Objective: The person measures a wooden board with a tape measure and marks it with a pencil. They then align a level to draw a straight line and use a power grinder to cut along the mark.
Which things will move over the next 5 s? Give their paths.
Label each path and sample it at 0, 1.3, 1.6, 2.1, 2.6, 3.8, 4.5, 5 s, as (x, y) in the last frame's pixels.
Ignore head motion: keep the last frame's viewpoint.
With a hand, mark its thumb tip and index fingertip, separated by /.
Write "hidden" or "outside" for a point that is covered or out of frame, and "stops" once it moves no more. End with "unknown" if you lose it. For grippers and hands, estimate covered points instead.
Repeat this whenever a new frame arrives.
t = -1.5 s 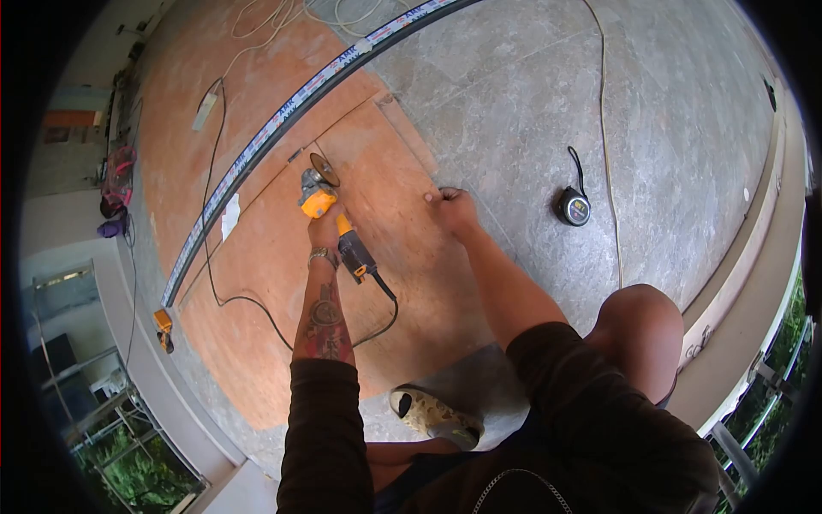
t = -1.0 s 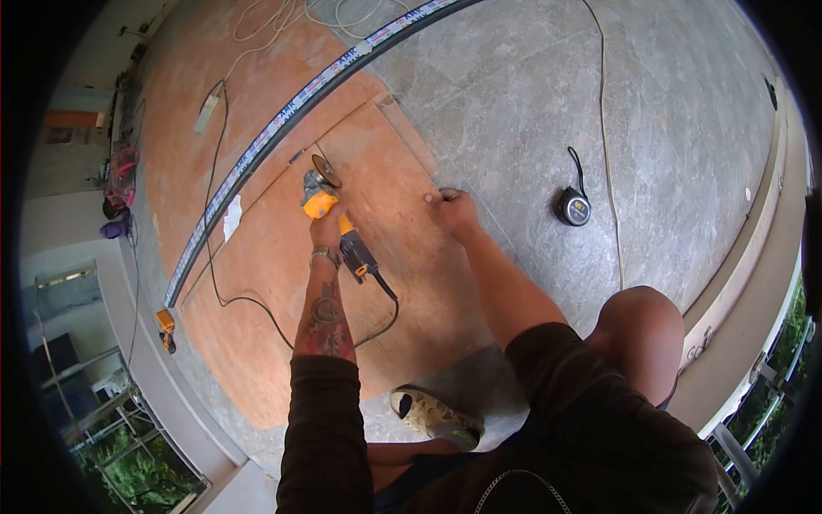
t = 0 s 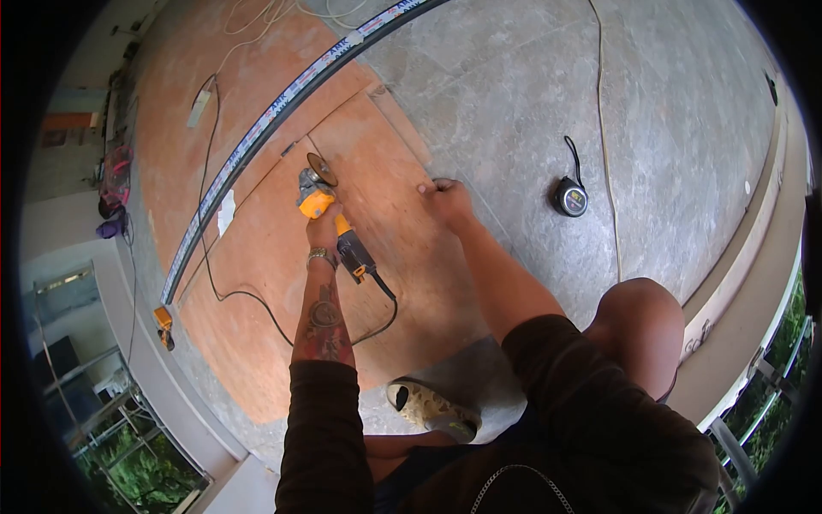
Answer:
yellow and black angle grinder: (338, 221) (345, 233) (347, 237) (349, 240) (352, 245) (361, 258) (363, 261) (368, 267)
left hand: (342, 204)/(339, 206) (347, 217)/(346, 219) (349, 221)/(347, 222) (350, 222)/(348, 223) (353, 229)/(351, 230) (363, 245)/(360, 242) (365, 247)/(361, 244) (368, 251)/(365, 249)

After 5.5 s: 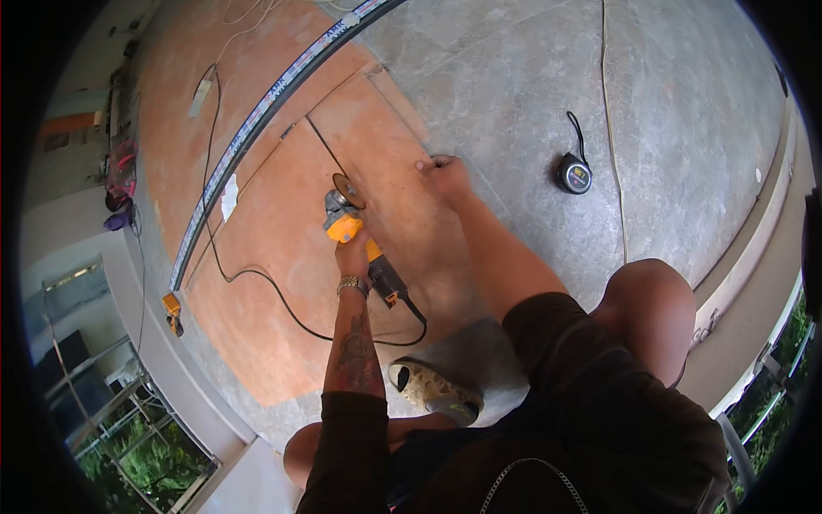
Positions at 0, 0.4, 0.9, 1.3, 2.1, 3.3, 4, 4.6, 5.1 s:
yellow and black angle grinder: (367, 244) (371, 253) (372, 255) (372, 255) (378, 264) (363, 283) (370, 251) stops
left hand: (368, 230)/(364, 227) (373, 239)/(369, 236) (372, 240)/(371, 237) (372, 240)/(369, 237) (380, 251)/(376, 246) (360, 270)/(357, 267) (367, 238)/(362, 235) (368, 234)/(363, 232) (367, 231)/(363, 228)
right hand: (420, 166)/(427, 174) (420, 166)/(429, 172) (420, 167)/(429, 173) (421, 166)/(429, 173) (420, 166)/(429, 174) (407, 136)/(420, 144) (438, 196)/(442, 202) (424, 184)/(437, 185) (414, 186)/(431, 178)

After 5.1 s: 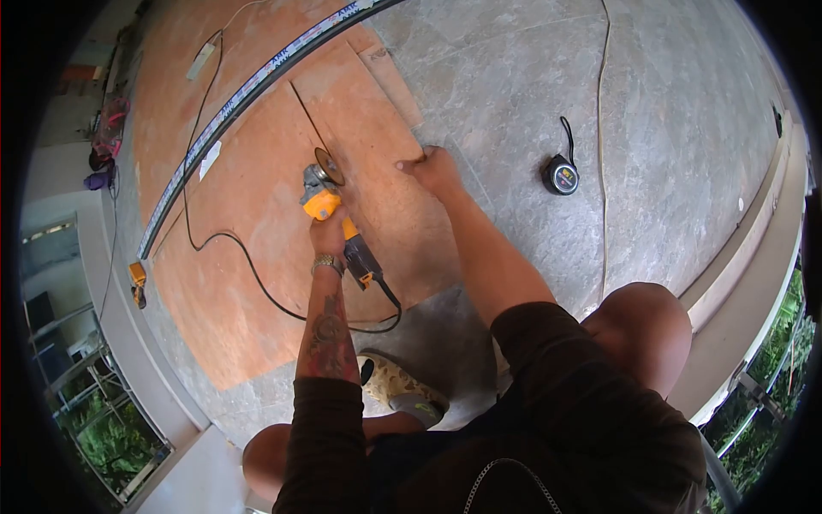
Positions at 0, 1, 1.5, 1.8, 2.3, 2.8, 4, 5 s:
yellow and black angle grinder: (344, 224) (348, 232) (349, 234) (352, 240) (354, 243) (355, 245) (362, 261) (367, 266)
left hand: (347, 207)/(343, 205) (350, 216)/(347, 213) (351, 220)/(347, 216) (352, 225)/(348, 222) (355, 227)/(351, 225) (357, 229)/(353, 226) (364, 246)/(359, 242) (370, 252)/(365, 248)

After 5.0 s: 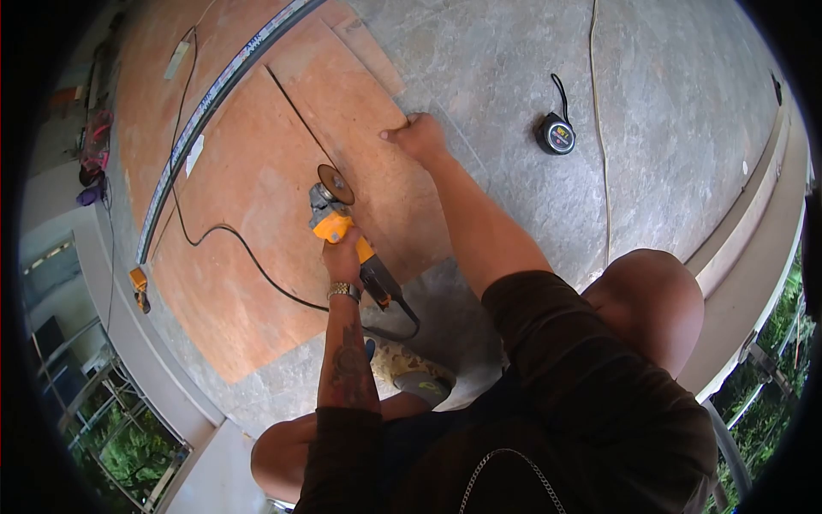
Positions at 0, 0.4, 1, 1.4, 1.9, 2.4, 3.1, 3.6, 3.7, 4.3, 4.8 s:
yellow and black angle grinder: (358, 244) (359, 246) (365, 255) (366, 256) (366, 255) (373, 265) (373, 263) (375, 265) (375, 268) stops
left hand: (360, 229)/(355, 225) (362, 230)/(357, 226) (367, 240)/(362, 236) (368, 240)/(363, 236) (369, 238)/(364, 235) (375, 249)/(370, 243) (375, 247)/(369, 242) (377, 248)/(369, 246) (379, 252)/(371, 250) stops

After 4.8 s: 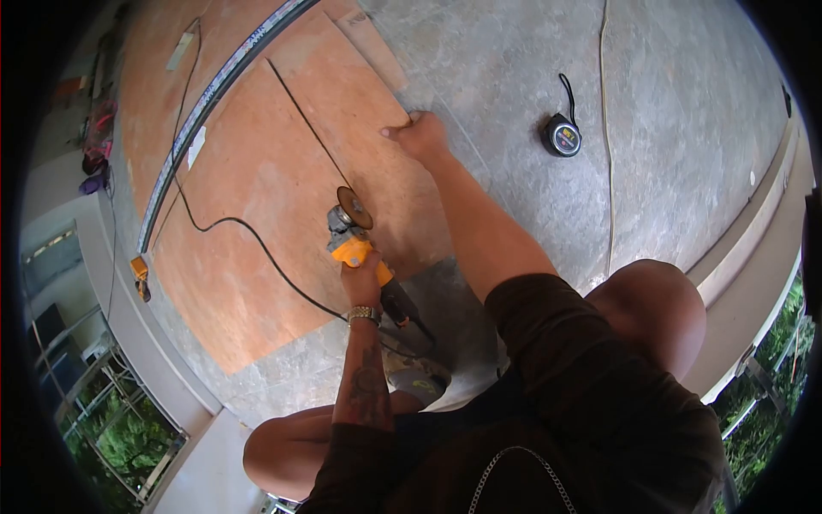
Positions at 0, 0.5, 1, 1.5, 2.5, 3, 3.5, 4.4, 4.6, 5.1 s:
yellow and black angle grinder: (376, 269) (360, 268) (350, 272) (352, 267) (350, 224) (349, 223) (351, 223) (356, 232) stops
thin plywood board: (283, 190) (253, 222) (245, 218) (259, 179) (269, 165) (266, 162) stops
left hand: (379, 251)/(372, 248) (363, 258)/(355, 254) (354, 258)/(344, 255) (352, 255)/(344, 251) (349, 210)/(343, 205) (350, 208)/(344, 203) (353, 207)/(346, 204) (358, 217)/(351, 213) stops
right hand: (387, 135)/(408, 132) (382, 129)/(398, 130) (382, 115)/(393, 119) (389, 101)/(396, 108) (388, 121)/(409, 115) stops

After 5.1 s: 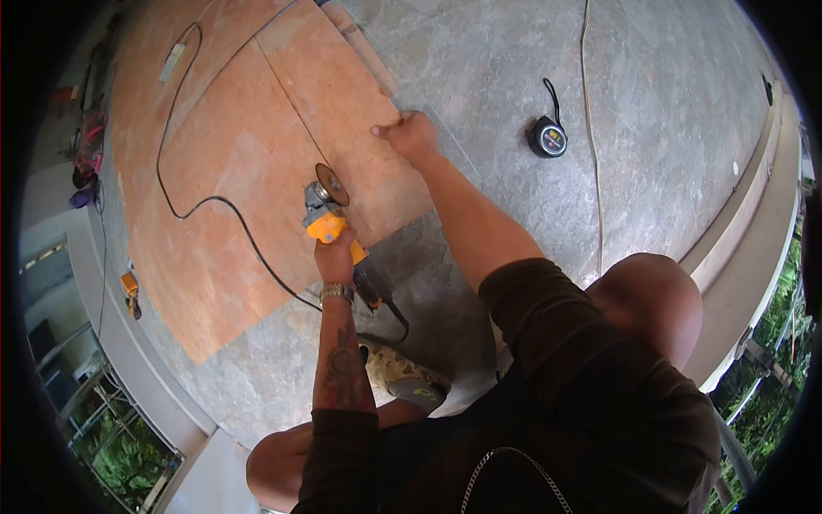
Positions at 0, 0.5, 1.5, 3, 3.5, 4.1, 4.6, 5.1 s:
yellow and black angle grinder: (351, 245) (352, 248) (356, 256) (362, 267) (362, 267) (366, 272) (368, 277) (368, 279)
left hand: (354, 229)/(346, 226) (355, 233)/(349, 229) (359, 240)/(354, 237) (364, 250)/(361, 246) (368, 251)/(360, 245) (370, 256)/(361, 251) (371, 260)/(363, 257) (373, 263)/(365, 260)

